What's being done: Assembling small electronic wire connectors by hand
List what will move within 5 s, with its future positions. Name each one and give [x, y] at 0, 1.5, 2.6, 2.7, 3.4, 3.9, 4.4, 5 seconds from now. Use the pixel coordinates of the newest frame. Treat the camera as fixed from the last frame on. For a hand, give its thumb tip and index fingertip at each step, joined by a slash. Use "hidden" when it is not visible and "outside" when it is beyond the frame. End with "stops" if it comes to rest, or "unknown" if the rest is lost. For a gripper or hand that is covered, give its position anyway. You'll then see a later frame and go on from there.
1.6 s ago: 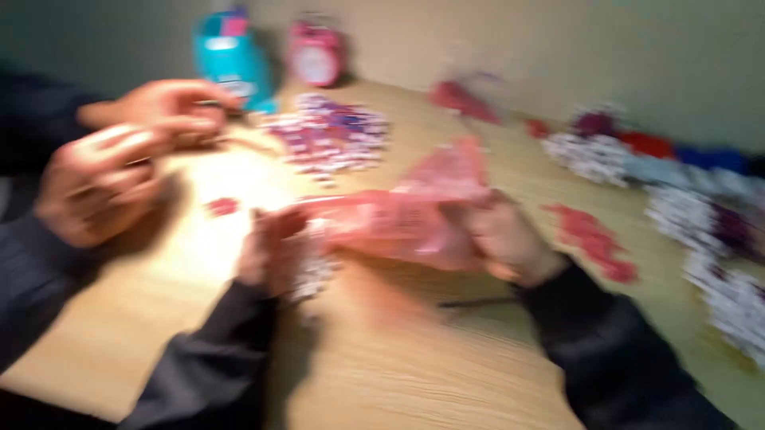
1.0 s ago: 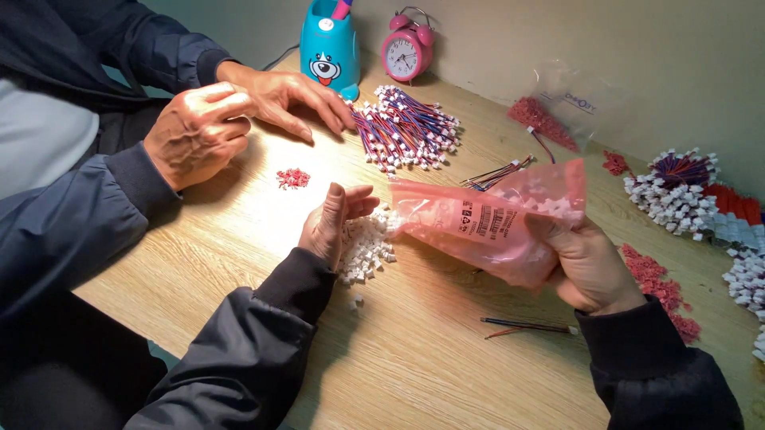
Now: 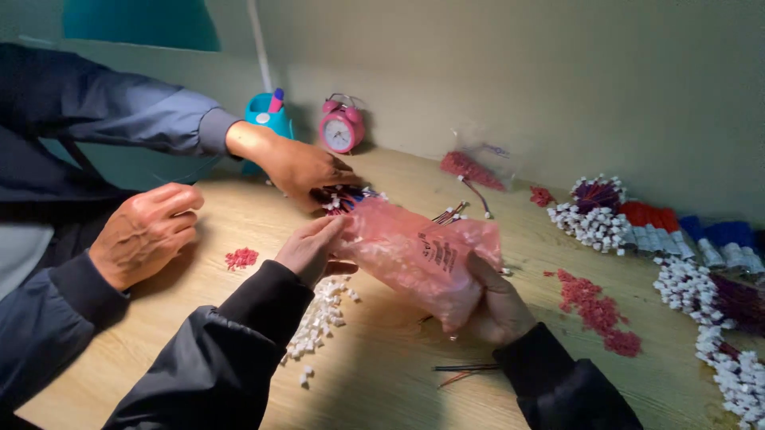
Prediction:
pink plastic bag of connectors: [418, 257] [380, 233] [435, 148] stops
colored wire set with white plug: [469, 370] [469, 370] [469, 370] [469, 370] [469, 354] [382, 323] [372, 335] [373, 331]
left hand: [348, 213]/[351, 213] [342, 191]/[342, 189] [313, 287]/[323, 280] [300, 295]/[310, 289] [382, 390]/[392, 379] [372, 327]/[375, 325] [372, 335]/[366, 306] [339, 338]/[342, 341]
right hand: [465, 247]/[439, 250] [402, 203]/[390, 205] [445, 176]/[449, 164] [444, 241]/[444, 233] [487, 363]/[496, 364] [401, 317]/[399, 311] [394, 322]/[389, 318] [416, 309]/[410, 304]

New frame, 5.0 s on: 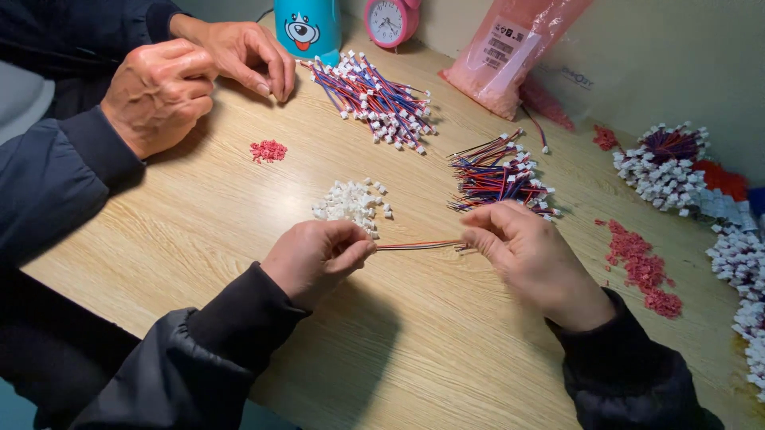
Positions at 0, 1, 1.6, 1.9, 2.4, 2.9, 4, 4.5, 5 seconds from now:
colored wire set with white plug: [416, 246] [401, 244] [392, 262] [404, 244] [420, 235] [411, 243] [399, 248] [395, 248] [417, 245]
left hand: [370, 249]/[372, 253] [390, 244]/[389, 244] [381, 257]/[384, 259] [362, 226]/[366, 224] [387, 219]/[381, 215] [379, 234]/[381, 227] [382, 239]/[390, 234] [385, 241]/[391, 236] [379, 231]/[386, 227]
right hand: [465, 231]/[457, 225] [411, 246]/[409, 253] [399, 257]/[395, 264] [408, 245]/[407, 253] [424, 236]/[425, 243] [417, 237]/[417, 246] [400, 244]/[406, 256] [396, 243]/[402, 253] [392, 250]/[390, 246]

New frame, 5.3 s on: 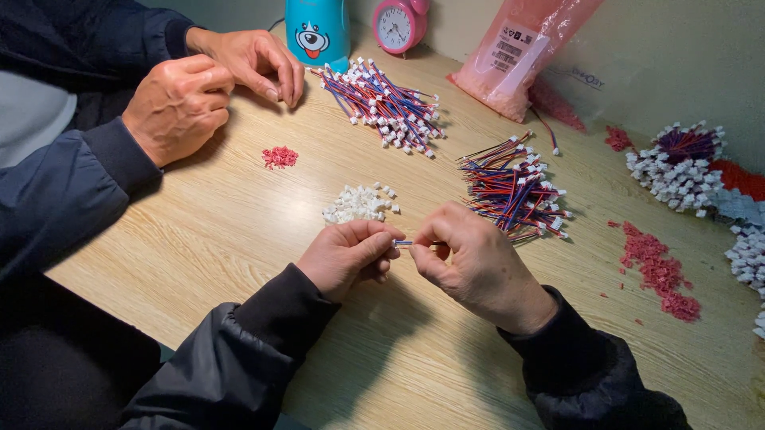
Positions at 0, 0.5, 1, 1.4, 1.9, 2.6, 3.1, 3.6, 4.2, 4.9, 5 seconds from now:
colored wire set with white plug: [409, 242] [405, 240] [420, 235] [282, 175] [265, 73] stops
colored wire set with white plug: hidden hidden hidden hidden hidden [545, 172] [459, 213] [409, 234] [408, 221] stops
left hand: [392, 236]/[398, 234] [391, 236]/[399, 235] [386, 234]/[392, 232] [223, 188]/[229, 187] [295, 200]/[295, 185] [542, 193]/[541, 169] [414, 219]/[416, 217] [400, 237]/[401, 236] [396, 219]/[399, 219] stops
right hand: [410, 250]/[418, 254] [413, 245]/[423, 251] [409, 241]/[417, 244] [543, 172]/[536, 169] [515, 168]/[531, 182] [553, 163]/[559, 147] [519, 190]/[523, 191] [413, 235]/[415, 243] [414, 223]/[415, 236] [417, 220]/[413, 222] [418, 221]/[414, 222]

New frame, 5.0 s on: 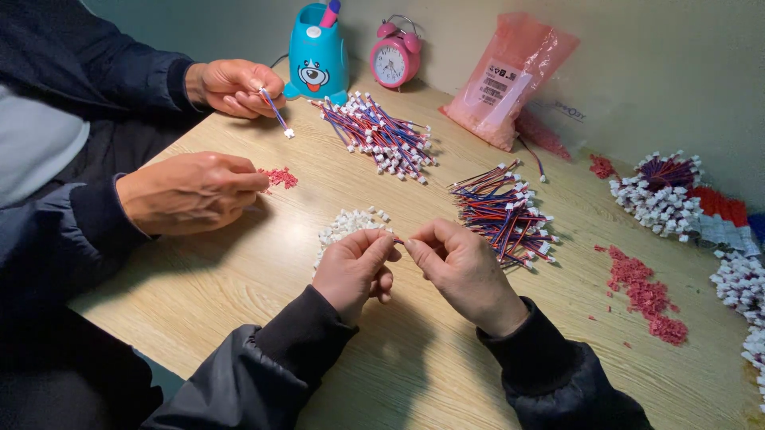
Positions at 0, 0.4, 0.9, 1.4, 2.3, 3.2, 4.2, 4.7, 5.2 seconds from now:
colored wire set with white plug: [400, 241] [404, 244] [404, 243] [409, 242] [404, 246] [399, 258] [406, 257] [403, 264] [404, 265]
small white connector housing: hidden hidden hidden hidden hidden [341, 301] [388, 257] [392, 262] [394, 264]
left hand: [392, 237]/[395, 241] [389, 237]/[397, 241] [392, 236]/[398, 242] [382, 234]/[386, 239] [393, 244]/[396, 248] [337, 318]/[330, 298] [386, 257]/[393, 251] [388, 262]/[395, 257] [389, 264]/[394, 256]
right hand: [411, 244]/[408, 245] [409, 242]/[410, 247] [418, 247]/[408, 240] [416, 249]/[412, 250] [414, 250]/[410, 253] [407, 265]/[405, 267] [416, 263]/[414, 266] [411, 268]/[412, 271] [410, 265]/[417, 272]

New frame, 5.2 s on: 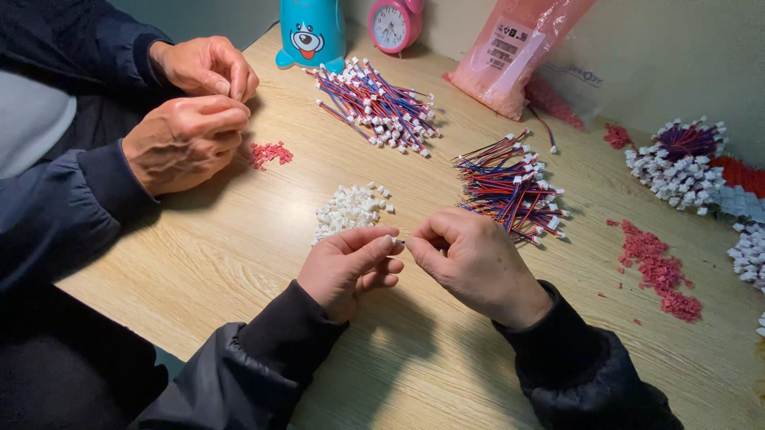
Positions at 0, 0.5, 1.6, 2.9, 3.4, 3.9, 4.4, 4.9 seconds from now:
right hand: [411, 242]/[418, 249] [410, 239]/[421, 250] [414, 244]/[427, 248] [428, 220]/[423, 212] [403, 250]/[399, 236] [394, 253]/[396, 246] [402, 233]/[410, 247] [404, 233]/[412, 246]

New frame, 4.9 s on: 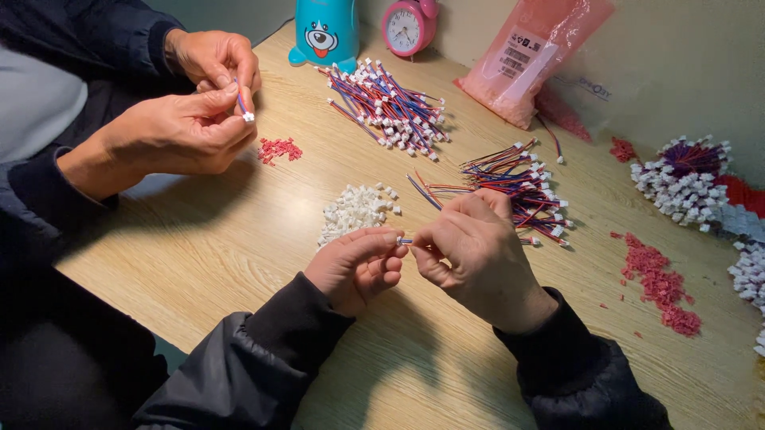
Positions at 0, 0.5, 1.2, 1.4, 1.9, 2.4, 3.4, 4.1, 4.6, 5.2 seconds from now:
colored wire set with white plug: [409, 241] [409, 242] [411, 246] [426, 277] [416, 313] stops
colored wire set with white plug: [426, 195] [426, 195] [426, 195] [426, 195] [437, 199] [448, 220] [425, 223] [438, 242] [435, 242] [425, 234]
small white connector housing: [399, 240] [400, 241] [406, 245] hidden hidden hidden [365, 306] stops
left hand: [395, 237]/[398, 235] [396, 238]/[399, 235] [398, 244]/[401, 242] [394, 267]/[394, 261] [382, 301]/[378, 284] [445, 223]/[450, 194] [400, 227]/[407, 228] [429, 244]/[429, 237] [431, 241]/[432, 240] [379, 239]/[380, 241]
right hand: [415, 235]/[423, 249] [414, 235]/[422, 251] [416, 240]/[421, 248] [447, 224]/[446, 224] [449, 210]/[458, 215] [461, 216]/[465, 227] [446, 206]/[436, 217] [442, 229]/[422, 223] [435, 227]/[431, 233] [468, 205]/[472, 235]

